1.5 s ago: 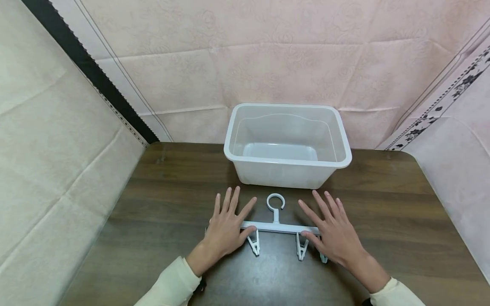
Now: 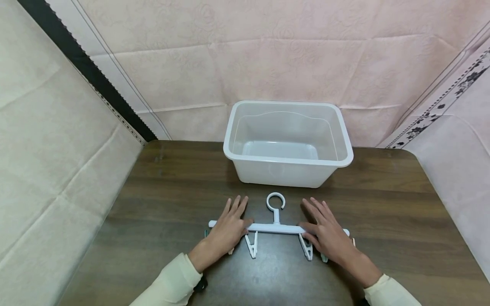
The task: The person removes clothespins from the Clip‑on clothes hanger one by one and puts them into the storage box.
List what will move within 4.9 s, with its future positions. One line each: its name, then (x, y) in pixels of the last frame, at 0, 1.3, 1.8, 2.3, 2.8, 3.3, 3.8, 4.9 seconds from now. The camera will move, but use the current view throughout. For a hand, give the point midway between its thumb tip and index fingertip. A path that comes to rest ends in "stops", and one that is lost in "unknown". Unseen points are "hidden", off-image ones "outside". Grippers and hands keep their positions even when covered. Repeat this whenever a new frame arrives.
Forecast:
light blue clip-on clothes hanger: (276, 228) (291, 223) (292, 220) (287, 212) (287, 209) (284, 207) (285, 205) (274, 198)
teal clothespin: (324, 258) (338, 243) hidden hidden hidden hidden hidden (333, 198)
light gray clothespin: (307, 248) (313, 237) hidden hidden hidden hidden hidden hidden
left hand: (249, 227) (257, 223) (263, 216) (257, 211) (256, 209) (252, 208) (253, 208) (240, 202)
right hand: (299, 230) (313, 226) (316, 221) (312, 214) (312, 210) (311, 206) (313, 204) (364, 182)

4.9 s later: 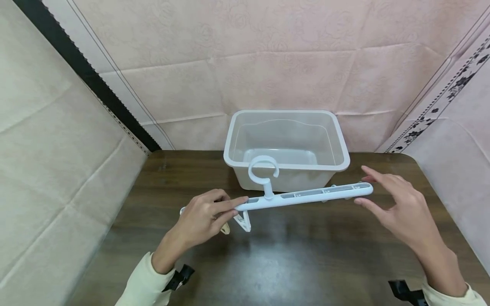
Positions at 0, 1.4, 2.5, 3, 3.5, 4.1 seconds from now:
right hand: (358, 184) (362, 195) (369, 198) (372, 193) (370, 191) (375, 195)

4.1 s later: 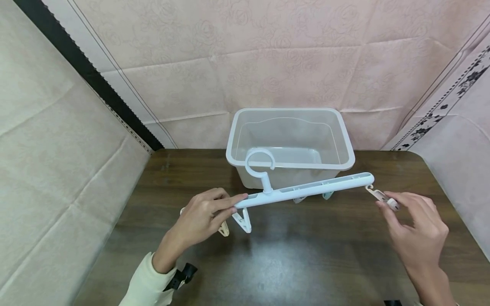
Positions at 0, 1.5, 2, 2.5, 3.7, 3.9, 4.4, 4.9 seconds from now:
light blue clip-on clothes hanger: (269, 196) (265, 202) (262, 202) (261, 202) (263, 202) stops
pale pink clothespin: (383, 197) (347, 150) (335, 147) hidden hidden hidden hidden hidden
teal clothespin: (327, 196) (316, 201) (314, 201) (312, 201) (315, 202) (315, 202) (317, 202) (318, 199)
light gray clothespin: (299, 200) (290, 205) (288, 206) (287, 206) (289, 206) (289, 207) (290, 206) (292, 203)
left hand: (240, 204) (235, 209) (233, 210) (232, 211) (235, 211) (235, 210) (236, 209) (238, 207)
right hand: (382, 195) (348, 151) (333, 149) (327, 150) (338, 151) (340, 150) (350, 154) (363, 163)

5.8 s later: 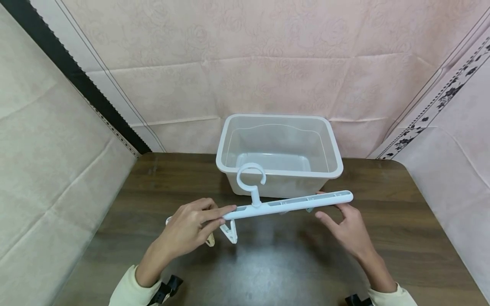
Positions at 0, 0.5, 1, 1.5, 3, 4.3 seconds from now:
teal clothespin: (309, 209) (311, 212) (311, 212) (315, 212) (325, 207) (325, 206)
right hand: (315, 204) (309, 202) (309, 206) (311, 210) (319, 210) (328, 203)

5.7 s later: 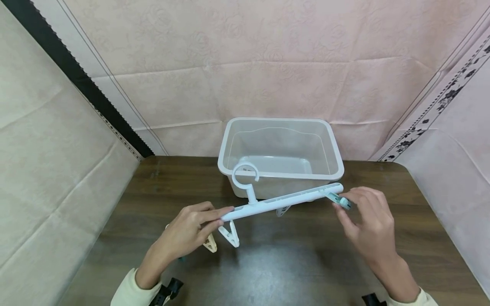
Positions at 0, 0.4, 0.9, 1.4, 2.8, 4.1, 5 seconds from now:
teal clothespin: (340, 201) (337, 172) (327, 156) (318, 154) hidden hidden hidden
right hand: (338, 199) (339, 173) (327, 158) (317, 158) (322, 157) (307, 215) (281, 218)

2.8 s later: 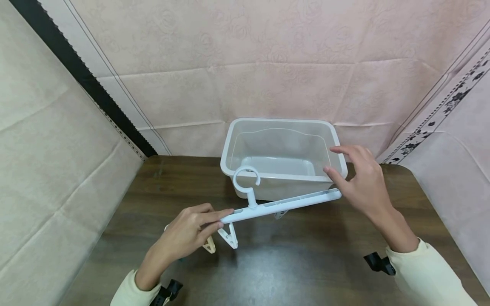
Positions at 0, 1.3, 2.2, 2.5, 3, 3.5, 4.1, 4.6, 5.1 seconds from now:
light gray clothespin: hidden (283, 212) (289, 218) (289, 226) (294, 224) (299, 223) (301, 219) (300, 218) (305, 220)
right hand: (327, 159) (310, 217) (284, 220) (285, 226) (289, 227) (294, 226) (304, 218) stops

